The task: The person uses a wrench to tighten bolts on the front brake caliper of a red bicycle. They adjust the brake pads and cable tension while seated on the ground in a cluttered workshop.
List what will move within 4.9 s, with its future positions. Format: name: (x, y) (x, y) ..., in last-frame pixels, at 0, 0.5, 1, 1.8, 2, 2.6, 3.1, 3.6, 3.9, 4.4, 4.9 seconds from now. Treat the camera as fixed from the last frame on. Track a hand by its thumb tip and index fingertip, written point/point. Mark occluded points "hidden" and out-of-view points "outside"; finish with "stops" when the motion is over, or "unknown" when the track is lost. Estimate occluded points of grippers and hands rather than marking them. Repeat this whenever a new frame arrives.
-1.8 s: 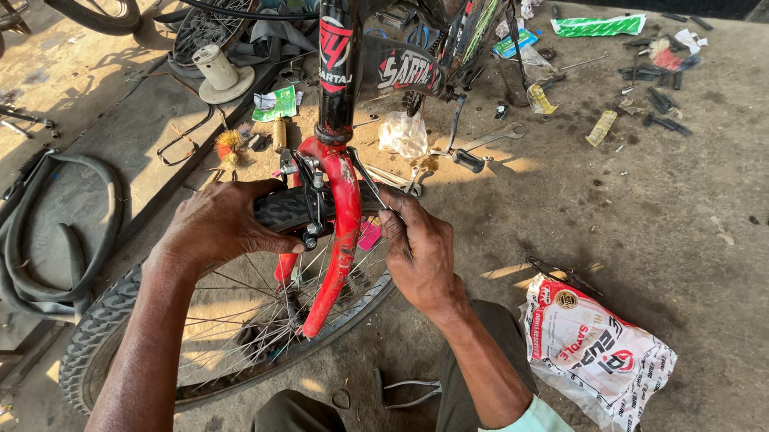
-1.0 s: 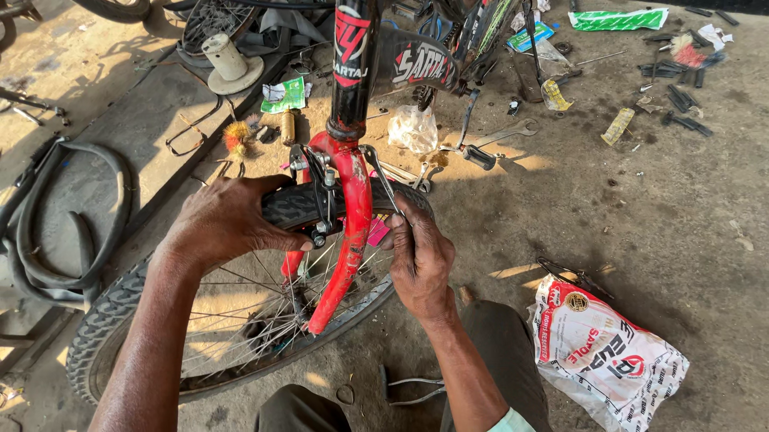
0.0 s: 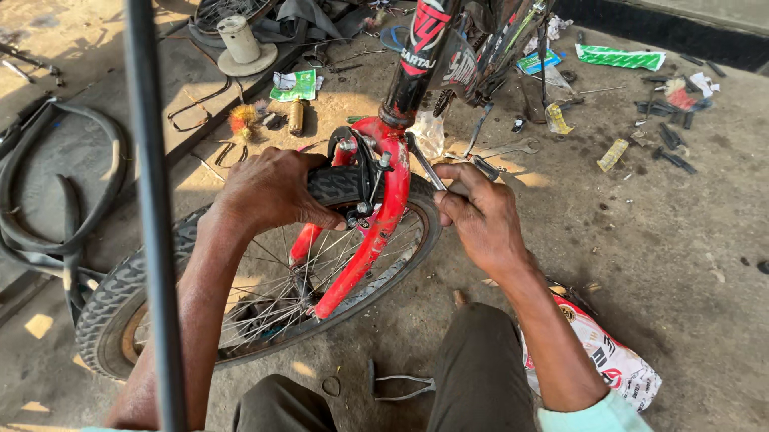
small steel wrench: (430, 172) (469, 234) (363, 264) (378, 304) (384, 254) (354, 234) (377, 198) (372, 235) (374, 233) (382, 199) (373, 232)
bicycle with red fork: (387, 142) (392, 142) (384, 139) (386, 135) (376, 137) (366, 137) (377, 136) (384, 134) (386, 135) (389, 133) (379, 135)
right hand: (442, 201)/(439, 179) (421, 226)/(422, 212) (360, 236)/(362, 205) (379, 319)/(371, 301) (377, 271)/(376, 263) (341, 243)/(345, 237) (385, 194)/(381, 183) (366, 251)/(371, 233) (365, 243)/(373, 229) (387, 204)/(389, 201) (379, 247)/(380, 231)

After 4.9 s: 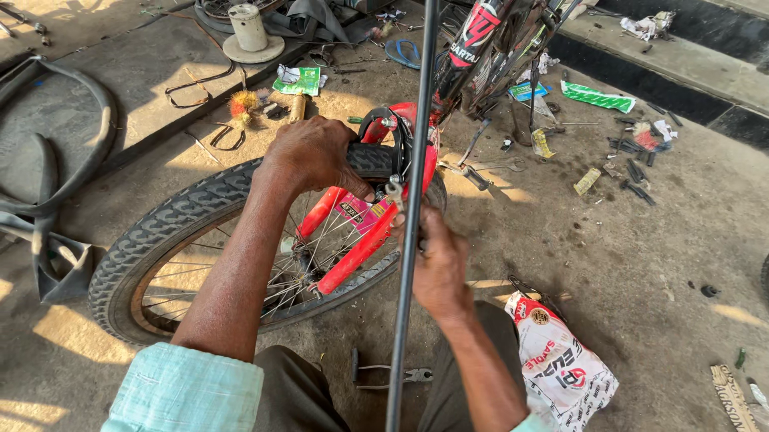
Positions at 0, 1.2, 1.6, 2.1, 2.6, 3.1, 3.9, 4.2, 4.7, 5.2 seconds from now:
small steel wrench: (400, 206) (442, 191) (420, 171) (403, 209) (423, 221) (443, 233) (618, 201) (611, 226) (492, 222) (414, 204)
right hand: (403, 221)/(407, 205) (426, 179)/(428, 175) (415, 158)/(417, 164) (414, 205)/(411, 189) (428, 291)/(416, 288) (460, 257)/(447, 232) (474, 230)/(468, 210) (489, 225)/(492, 196) (467, 227)/(465, 213) (438, 233)/(440, 217)

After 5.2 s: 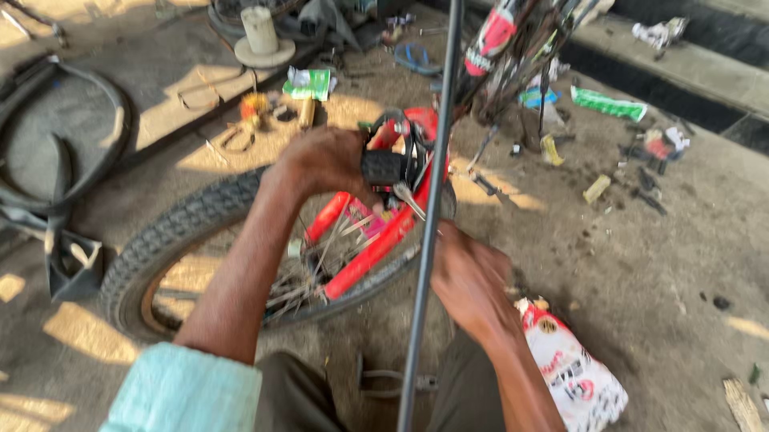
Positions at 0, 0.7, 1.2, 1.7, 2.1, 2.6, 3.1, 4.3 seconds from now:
small steel wrench: (421, 212) (474, 214) (422, 193) (446, 169) (436, 180) (467, 206) (410, 270) (414, 188)
right hand: (444, 243)/(447, 226) (450, 203)/(464, 184) (415, 172)/(424, 186) (419, 167)/(429, 186) (417, 173)/(417, 170) (443, 224)/(445, 206) (450, 264)/(440, 246) (412, 184)/(415, 192)

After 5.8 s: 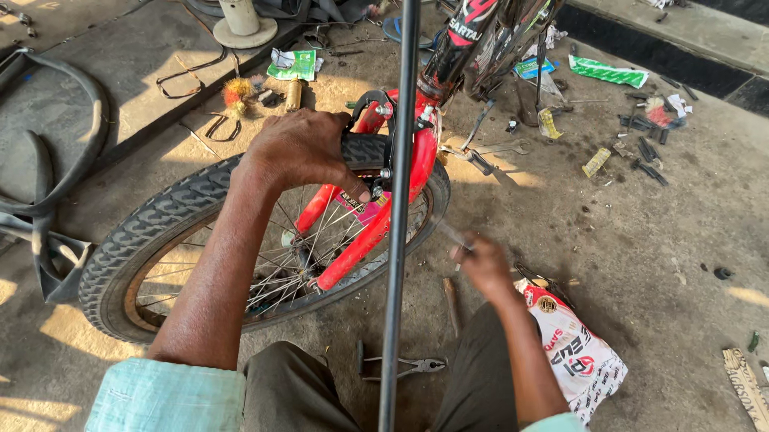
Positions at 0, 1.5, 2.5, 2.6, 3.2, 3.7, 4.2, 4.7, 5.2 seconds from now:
small steel wrench: (454, 236) (389, 288) stops
black brake cable with steel inner wire: (399, 216) outside outside outside (481, 54) (507, 20) (461, 47) (457, 56) (429, 89)
left hand: (364, 207)/(336, 152) (352, 203)/(353, 124) (354, 209)/(355, 119) (354, 209)/(355, 118) (403, 162)/(393, 137) (396, 189)/(390, 182) (382, 221)/(375, 217) (398, 226)/(390, 224) (406, 236)/(401, 227)
right hand: (449, 246)/(453, 233) outside outside outside (428, 80)/(421, 78) (493, 22)/(479, 24) (448, 38)/(441, 38) (452, 43)/(448, 46) (404, 211)/(396, 192)

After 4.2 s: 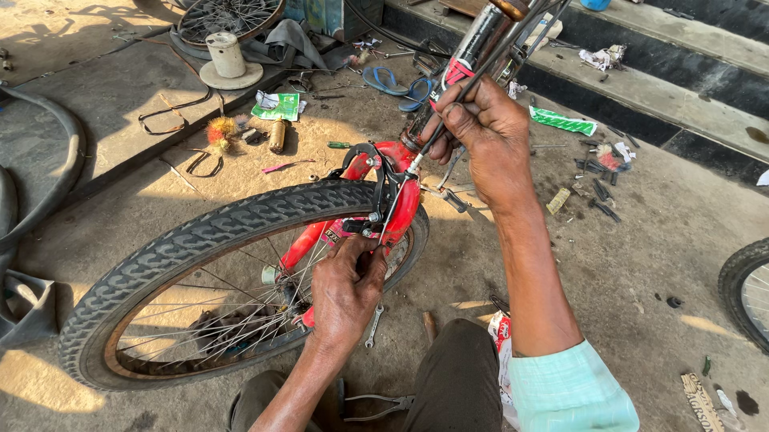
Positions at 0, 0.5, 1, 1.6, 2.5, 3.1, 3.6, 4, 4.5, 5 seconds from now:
black brake cable with steel inner wire: (457, 106) (454, 113) (425, 137) (424, 143) (423, 147) (422, 145) (439, 142) (438, 136) stops
left hand: (381, 255)/(374, 251) (396, 260)/(388, 258) (404, 269)/(399, 260) (370, 218)/(366, 206) (372, 219)/(372, 202) (372, 221)/(372, 202) (360, 235)/(336, 154) (360, 206)/(370, 192) (353, 215)/(356, 195) (362, 246)/(353, 232)
right hand: (447, 98)/(440, 98) (450, 103)/(446, 104) (401, 245)/(394, 228) (428, 217)/(427, 214) (426, 214)/(429, 213) (397, 225)/(396, 222) (403, 227)/(408, 220) (402, 227)/(407, 220) (400, 220)/(404, 213) (403, 212)/(406, 204)

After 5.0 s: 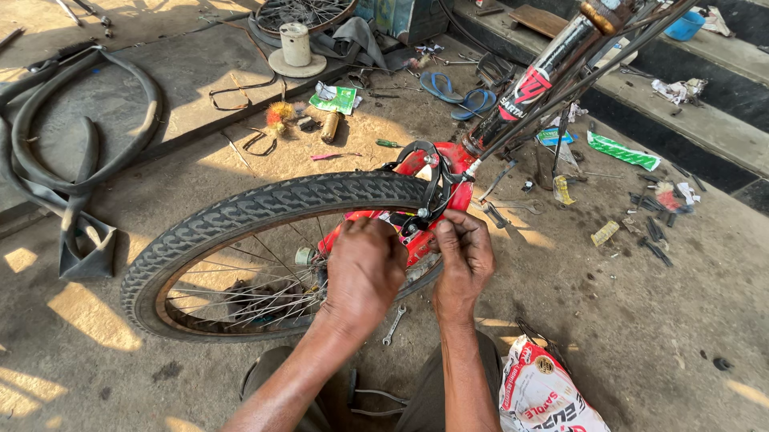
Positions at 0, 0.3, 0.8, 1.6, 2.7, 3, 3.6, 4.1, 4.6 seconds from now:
black brake cable with steel inner wire: (495, 148) (486, 149) (489, 154) (493, 155) (500, 181) (498, 179) (492, 179) (492, 176) (490, 171)
left hand: (399, 251)/(393, 236) (388, 214)/(391, 224) (413, 284)/(404, 274) (400, 246)/(383, 186) (392, 233)/(378, 201) (391, 231)/(379, 200) (404, 245)/(384, 201) (405, 242)/(385, 205) (407, 233)/(383, 201)
right hand: (445, 223)/(449, 215) (416, 242)/(424, 230) (417, 270)/(417, 257) (389, 284)/(425, 239) (379, 282)/(407, 237) (380, 277)/(399, 237) stops

